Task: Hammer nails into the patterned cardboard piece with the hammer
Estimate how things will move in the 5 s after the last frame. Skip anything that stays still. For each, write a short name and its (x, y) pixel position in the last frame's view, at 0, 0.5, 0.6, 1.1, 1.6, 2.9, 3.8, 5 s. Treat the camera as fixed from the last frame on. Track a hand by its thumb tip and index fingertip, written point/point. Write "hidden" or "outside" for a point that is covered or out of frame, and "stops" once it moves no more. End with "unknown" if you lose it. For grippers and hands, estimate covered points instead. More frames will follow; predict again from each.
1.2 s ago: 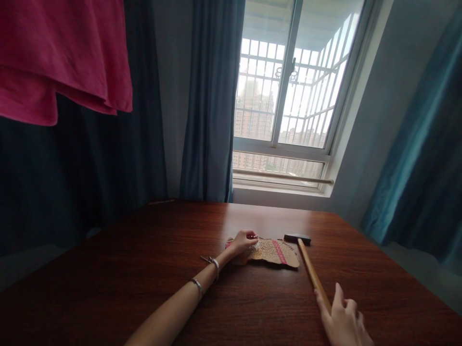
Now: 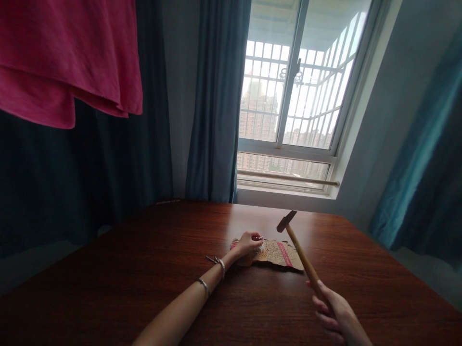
wooden-handled hammer: (306, 265) (289, 264) (289, 262) (286, 262) (287, 266) (286, 266) (286, 267) (335, 276)
right hand: (316, 283)/(308, 288) (301, 284)/(297, 273) (301, 285)/(296, 273) (298, 284)/(294, 271) (300, 287)/(295, 274) (296, 287)/(292, 275) (297, 287)/(292, 275) (344, 293)/(345, 287)

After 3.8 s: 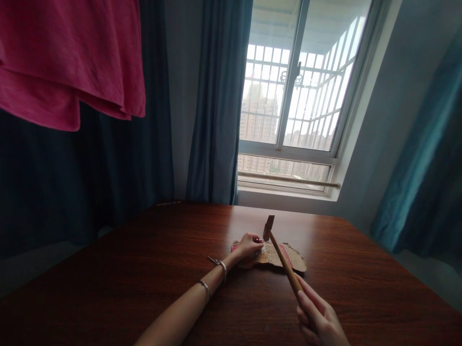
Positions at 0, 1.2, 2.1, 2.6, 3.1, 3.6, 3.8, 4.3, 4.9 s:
wooden-handled hammer: (287, 269) (337, 279) (335, 284) stops
small metal nail: (212, 259) (212, 259) (212, 259) (212, 259) (212, 259) (212, 259) (212, 259) (213, 263) (233, 250)
left hand: (263, 245)/(262, 245) (261, 235)/(263, 236) (248, 224)/(258, 233) (248, 223)/(258, 232) (249, 221)/(256, 228) (227, 249)/(217, 254) (216, 260)/(205, 264) (212, 260)/(206, 263) (207, 259)/(205, 258)
right hand: (298, 290)/(293, 277) (346, 295)/(346, 290) (345, 308)/(349, 301) (278, 249)/(274, 242) (268, 254)/(268, 242) stops

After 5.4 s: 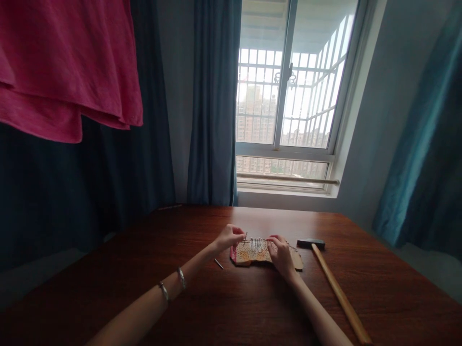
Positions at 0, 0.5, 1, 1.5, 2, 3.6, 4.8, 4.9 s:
wooden-handled hammer: (331, 281) (331, 281) (331, 281) (331, 281) (331, 281) (331, 281) (315, 264) (306, 262)
small metal nail: (245, 237) (260, 241) (269, 236) (265, 244) stops
left hand: (246, 237)/(245, 239) (262, 240)/(262, 243) (245, 218)/(249, 221) (249, 222)/(255, 227) (253, 224)/(258, 228) (262, 241)/(263, 240) stops
right hand: (269, 243)/(265, 241) (261, 243)/(257, 242) (268, 238)/(267, 236) (267, 241)/(264, 241) (265, 242)/(262, 242) (309, 257)/(310, 250) (324, 278)/(319, 291) (314, 272)/(311, 286)

